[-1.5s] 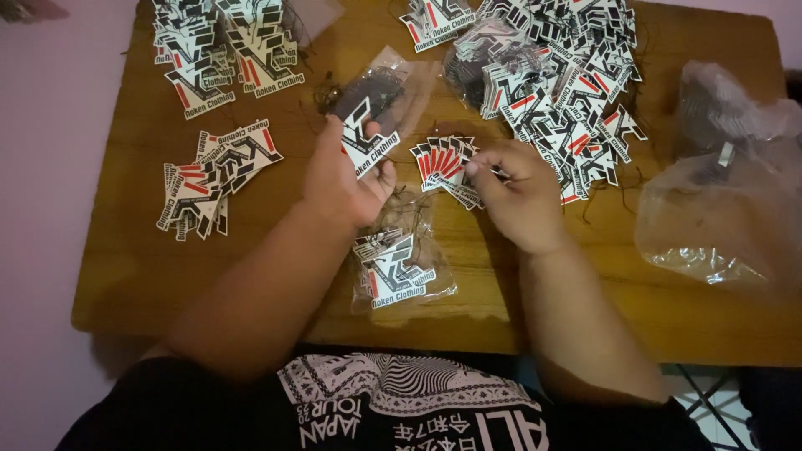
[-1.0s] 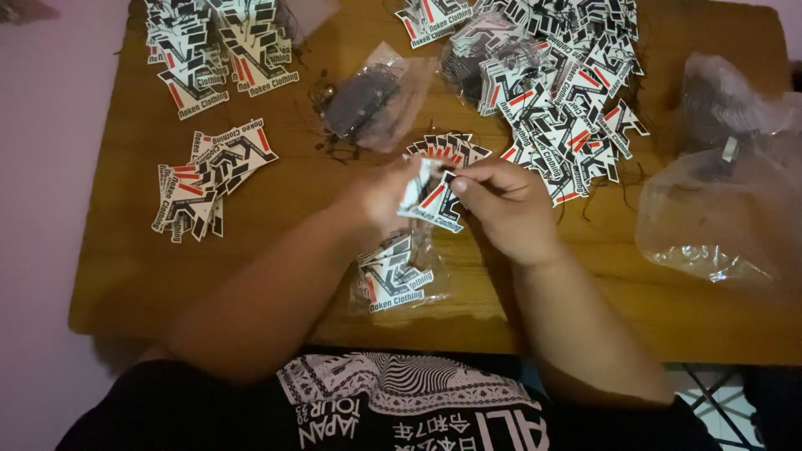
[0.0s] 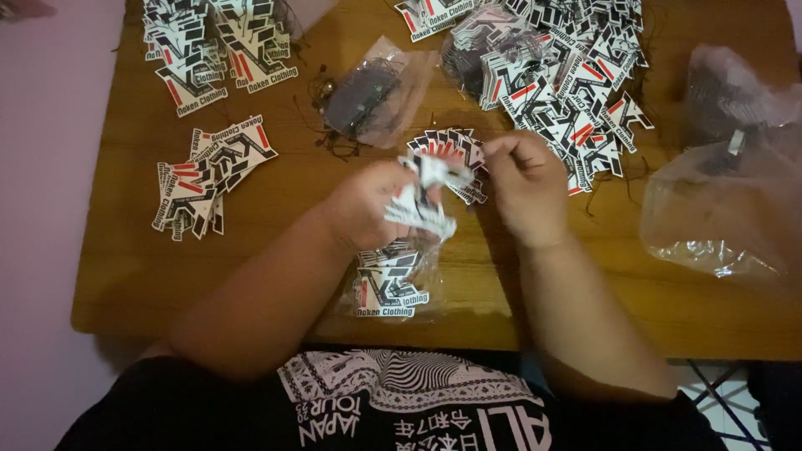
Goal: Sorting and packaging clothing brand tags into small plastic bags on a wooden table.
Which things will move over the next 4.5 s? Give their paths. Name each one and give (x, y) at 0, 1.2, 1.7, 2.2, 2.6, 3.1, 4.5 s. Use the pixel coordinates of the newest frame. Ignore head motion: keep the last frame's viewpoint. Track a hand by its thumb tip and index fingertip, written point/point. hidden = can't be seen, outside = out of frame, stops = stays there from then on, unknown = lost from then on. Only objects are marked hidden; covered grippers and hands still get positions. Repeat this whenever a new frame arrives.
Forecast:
stack of clothing brand tags: (424, 198) (431, 177) (434, 185) (414, 149) (409, 146) (415, 157) (440, 207)
left hand: (417, 175)/(435, 178) (435, 177)/(435, 153) (438, 179)/(448, 161) (407, 137)/(424, 139) (399, 125)/(423, 141) (405, 138)/(425, 144) (438, 185)/(438, 189)
right hand: (489, 152)/(484, 155) (428, 203)/(450, 146) (457, 172)/(452, 163) (474, 227)/(461, 218) (474, 211)/(478, 209) (541, 145)/(545, 152) (604, 167)/(607, 182)

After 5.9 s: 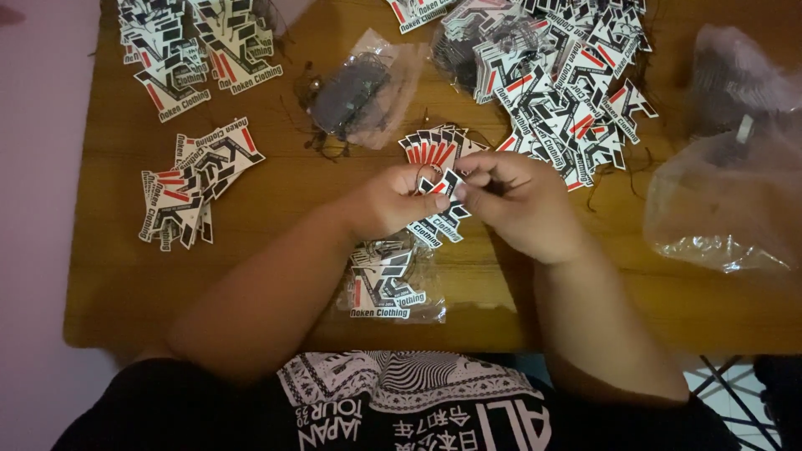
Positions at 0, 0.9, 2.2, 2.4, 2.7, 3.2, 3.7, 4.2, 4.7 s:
stack of clothing brand tags: (437, 207) (438, 210) (396, 142) (396, 143) (394, 144) (399, 149) (410, 158) (425, 172) (435, 200)
thin black tag string: (430, 175) (427, 172) (422, 109) hidden hidden hidden hidden hidden hidden
white, black and red brand tag: hidden hidden (451, 163) (451, 163) (451, 163) (459, 172) (476, 167) (498, 146) (446, 204)
left hand: (448, 197)/(445, 202) (446, 200)/(450, 199) (386, 130)/(392, 122) (390, 132)/(391, 125) (392, 141)/(390, 126) (398, 153)/(402, 125) (409, 156)/(416, 131) (420, 170)/(431, 130) (435, 201)/(451, 156)
right hand: (462, 195)/(460, 165) (470, 193)/(473, 187) (444, 199)/(466, 134) (448, 190)/(473, 131) (460, 181)/(477, 133) (469, 161)/(478, 146) (497, 142)/(501, 141) (528, 128)/(534, 129) (456, 169)/(459, 165)

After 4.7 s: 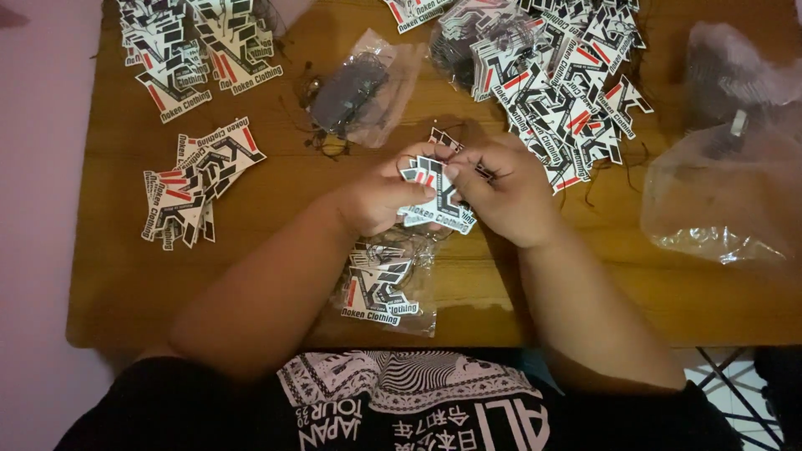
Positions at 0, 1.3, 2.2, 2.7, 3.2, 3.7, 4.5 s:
stack of clothing brand tags: (432, 197) (412, 167) (411, 167) (399, 156) (373, 136) (424, 191) (379, 141)
small bunch of brand tags: hidden (461, 173) (474, 144) (491, 130) (490, 139) (435, 186) hidden
left hand: (432, 198)/(447, 154) (406, 159)/(417, 127) (404, 150)/(414, 127) (388, 128)/(405, 128) (354, 116)/(357, 101) (429, 180)/(443, 152) (352, 122)/(369, 115)
right hand: (452, 166)/(455, 162) (479, 155)/(480, 154) (512, 130)/(513, 134) (529, 120)/(528, 125) (525, 119)/(527, 123) (455, 168)/(461, 162) (436, 196)/(461, 147)

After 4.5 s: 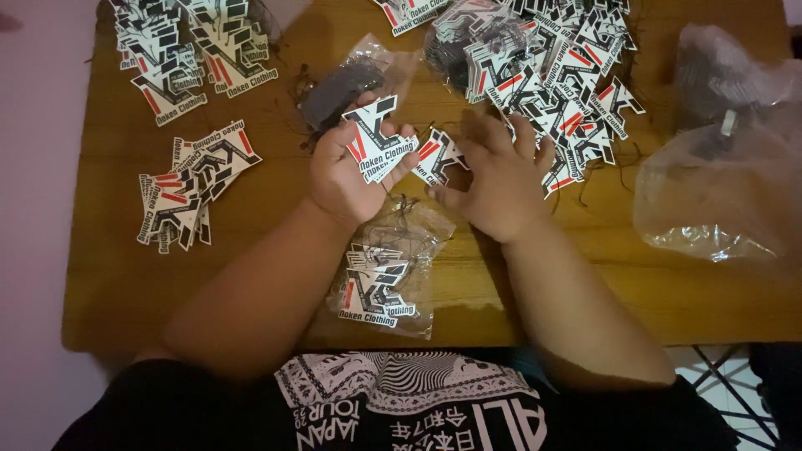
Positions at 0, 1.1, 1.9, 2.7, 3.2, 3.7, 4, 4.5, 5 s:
stack of clothing brand tags: (377, 142) (416, 188) (424, 198) (399, 164) stops
white, black and red brand tag: (439, 159) (421, 191) hidden hidden hidden hidden hidden hidden hidden
left hand: (350, 122)/(368, 115) (422, 188)/(435, 158) (431, 191)/(461, 148) (389, 141)/(400, 122) stops
right hand: (434, 197)/(459, 148) (426, 184)/(436, 150) (415, 218)/(420, 153) (523, 153)/(556, 113) (571, 98)/(603, 97) (576, 108)/(577, 110) (592, 108)/(582, 116) (568, 106)/(566, 91) (595, 101)/(604, 89)

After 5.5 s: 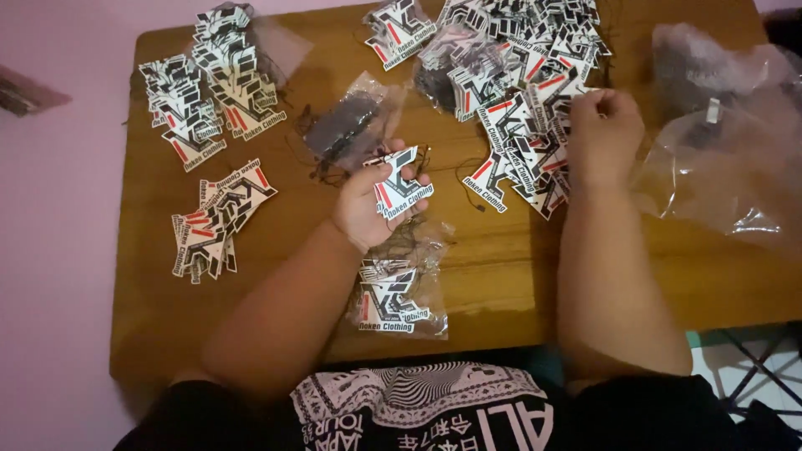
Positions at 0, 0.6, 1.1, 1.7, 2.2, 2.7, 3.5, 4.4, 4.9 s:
stack of clothing brand tags: (400, 185) (407, 186) (421, 197) (404, 186) (405, 186) (406, 185) (420, 205) (413, 191) (412, 189)
white, black and red brand tag: (566, 98) (515, 119) (421, 193) hidden hidden hidden hidden hidden hidden
white, black and red brand tag: hidden hidden hidden (554, 137) (553, 119) (483, 139) (420, 208) hidden hidden
left hand: (386, 169)/(401, 144) (403, 175)/(412, 146) (425, 194)/(428, 164) (397, 168)/(409, 159) (401, 169)/(409, 150) (403, 172)/(410, 148) (433, 217)/(446, 196) (411, 170)/(417, 157) (411, 171)/(416, 157)
right hand: (577, 102)/(582, 99) (550, 117)/(555, 117) (479, 152)/(477, 154) (543, 148)/(570, 134) (572, 109)/(578, 100) (514, 138)/(511, 141) (414, 253)/(417, 166) (517, 162)/(560, 138) (544, 136)/(552, 137)

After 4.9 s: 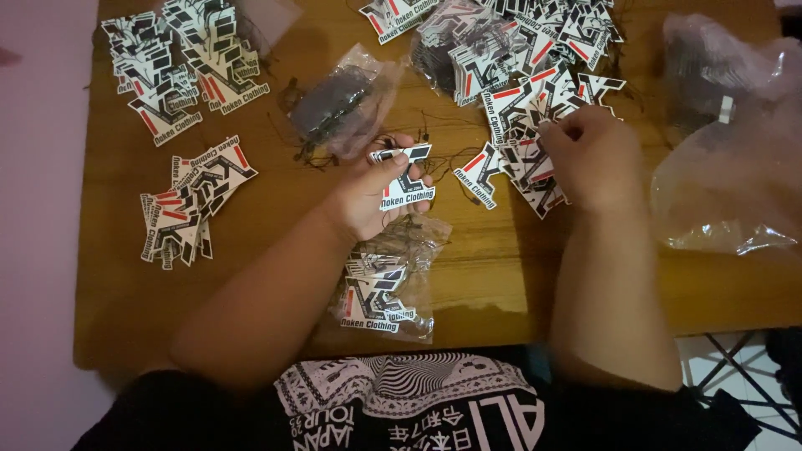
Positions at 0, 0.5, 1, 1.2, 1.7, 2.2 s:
white, black and red brand tag: (529, 147) (510, 132) (401, 186) hidden hidden hidden
left hand: (403, 159)/(409, 144) (403, 160)/(408, 142) (409, 169)/(407, 139) (427, 180)/(427, 150) (425, 186)/(432, 156) (420, 175)/(423, 149)
right hand: (547, 128)/(555, 129) (553, 131)/(535, 120) (433, 208)/(419, 199) (422, 217)/(426, 162) (437, 194)/(452, 128) (522, 157)/(548, 126)

